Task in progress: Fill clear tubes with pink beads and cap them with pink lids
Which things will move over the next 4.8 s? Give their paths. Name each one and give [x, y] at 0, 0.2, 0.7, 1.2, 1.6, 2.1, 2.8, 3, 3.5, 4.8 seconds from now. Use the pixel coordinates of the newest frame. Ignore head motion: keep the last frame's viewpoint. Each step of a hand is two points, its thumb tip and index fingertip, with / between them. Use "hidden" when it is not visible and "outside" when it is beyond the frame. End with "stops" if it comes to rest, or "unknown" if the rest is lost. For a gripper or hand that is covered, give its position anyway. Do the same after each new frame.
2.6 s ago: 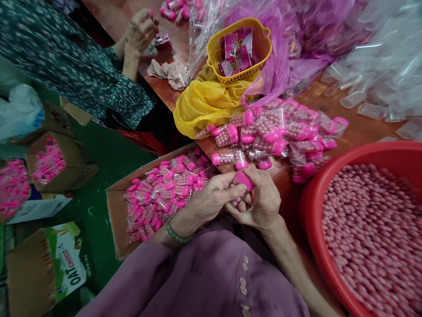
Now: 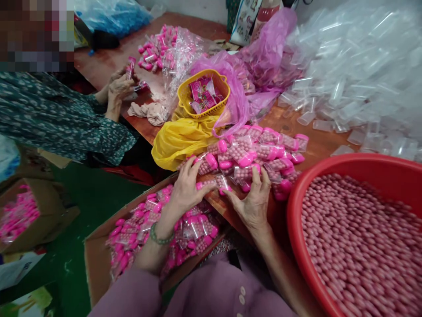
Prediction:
bunch of pink-capped bead tubes: [223, 176] [228, 174] [229, 175] [190, 201] [176, 220] hidden hidden hidden hidden hidden
bunch of pink-capped bead tubes: hidden hidden hidden hidden hidden hidden hidden hidden [222, 169] [235, 170]
left hand: [215, 183]/[203, 160] [223, 169]/[208, 150] [229, 169]/[223, 160] [182, 210]/[182, 197] [160, 235]/[164, 228] [195, 196]/[190, 189] [142, 237]/[136, 229] [124, 243]/[120, 237] [120, 225]/[115, 221] [217, 187]/[221, 170]
right hand: [226, 187]/[254, 165] [225, 185]/[251, 164] [215, 191]/[232, 167] [189, 225]/[179, 211] [181, 257]/[166, 235] [192, 233]/[196, 203] [159, 266]/[148, 244] [151, 276]/[141, 259] [160, 265]/[161, 248] [222, 180]/[236, 162]

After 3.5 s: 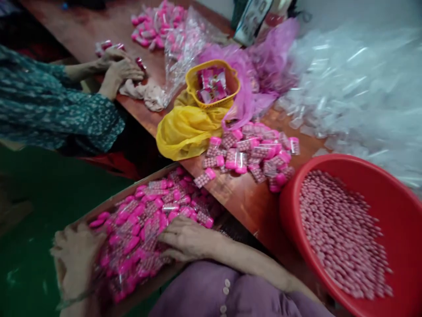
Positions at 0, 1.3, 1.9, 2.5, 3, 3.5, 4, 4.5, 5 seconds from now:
bunch of pink-capped bead tubes: [223, 162] [235, 164] [226, 172] [221, 173] [159, 226] hidden hidden hidden hidden
bunch of pink-capped bead tubes: hidden hidden hidden hidden [235, 147] [235, 147] [235, 147] [238, 144] [228, 155]
left hand: [104, 220]/[96, 216] [218, 180]/[223, 163] [211, 184]/[219, 173] [207, 181]/[214, 164] [150, 224]/[153, 215] [133, 223]/[124, 216] [228, 171]/[227, 142] [237, 165]/[231, 135] [227, 178]/[218, 151]
right hand: [160, 257]/[159, 241] [224, 173]/[237, 156] [217, 189]/[231, 167] [214, 195]/[226, 171] [182, 227]/[175, 211] [198, 208]/[195, 191] [243, 130]/[246, 123] [231, 142]/[244, 130] [221, 166]/[230, 148]

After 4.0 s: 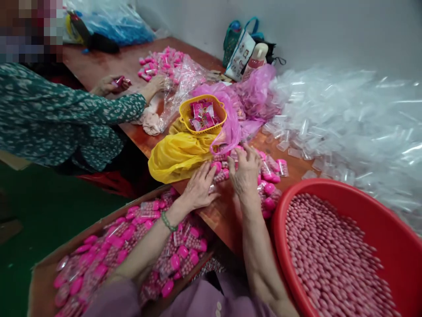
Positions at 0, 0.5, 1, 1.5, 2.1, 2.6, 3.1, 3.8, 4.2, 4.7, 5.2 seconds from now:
bunch of pink-capped bead tubes: [226, 168] [228, 167] [219, 178] [169, 212] [77, 297] hidden hidden hidden hidden hidden hidden
bunch of pink-capped bead tubes: hidden hidden hidden [257, 184] [257, 184] [257, 184] [255, 183] [248, 189] [261, 184] [245, 186] hidden
left hand: [219, 194]/[217, 166] [228, 187]/[221, 159] [217, 201]/[208, 175] [166, 229]/[153, 212] [95, 292]/[92, 281] [175, 215]/[172, 199] [259, 164]/[258, 154] [267, 180]/[264, 171] [267, 174]/[267, 167] [250, 190]/[249, 175] [124, 255]/[115, 246]
right hand: [230, 156]/[234, 148] [221, 166]/[234, 153] [210, 190]/[220, 171] [162, 230]/[167, 204] [93, 308]/[95, 284] [206, 203]/[217, 184] [248, 195]/[280, 180] [243, 201]/[264, 183] [251, 189]/[270, 175] [246, 196]/[260, 181] [224, 172]/[235, 167]

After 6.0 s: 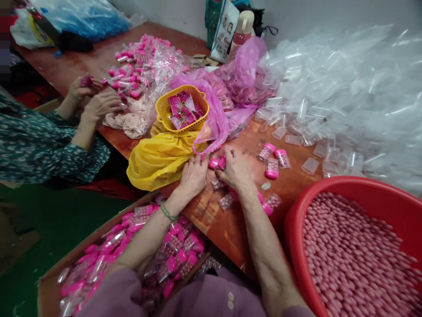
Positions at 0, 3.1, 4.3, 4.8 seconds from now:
pair of pink-capped bead tubes: hidden [218, 186] [235, 175] [220, 168]
small bunch of pink-capped bead tubes: [269, 204] [269, 204] [253, 205] [256, 205]
left hand: [201, 171]/[207, 155] [82, 261]/[82, 242] [241, 186]/[247, 178] [226, 172]/[233, 166]
right hand: [219, 169]/[223, 151] [212, 212]/[219, 197] [250, 204]/[252, 195] [238, 206]/[251, 199]

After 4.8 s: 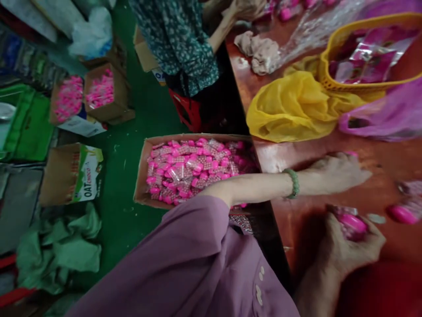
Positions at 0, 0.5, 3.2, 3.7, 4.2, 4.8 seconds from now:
pair of pink-capped bead tubes: [346, 160] [268, 172] hidden hidden hidden hidden
small bunch of pink-capped bead tubes: [349, 224] [290, 201] hidden hidden hidden hidden
three pink-capped bead tubes: [407, 204] hidden hidden [240, 166] [191, 156] hidden
left hand: [361, 169]/[360, 169] [256, 172]/[258, 166] [177, 165]/[167, 155] [195, 174]/[197, 161] unknown
right hand: [328, 208]/[357, 215] [278, 194]/[293, 191] unknown

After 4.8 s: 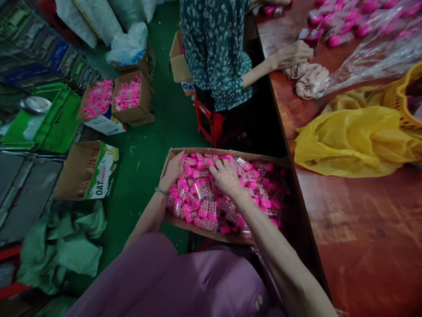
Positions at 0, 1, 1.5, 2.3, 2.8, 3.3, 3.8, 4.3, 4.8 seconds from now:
left hand: [184, 158]/[184, 152] [192, 161]/[193, 155] unknown
right hand: [214, 171]/[208, 165] [333, 196]/[318, 189] [415, 260]/[390, 246] [381, 278]/[368, 265] [388, 280]/[383, 272] [380, 278]/[381, 269] [376, 274]/[379, 266] [384, 276]/[375, 267] [392, 283]/[382, 272]

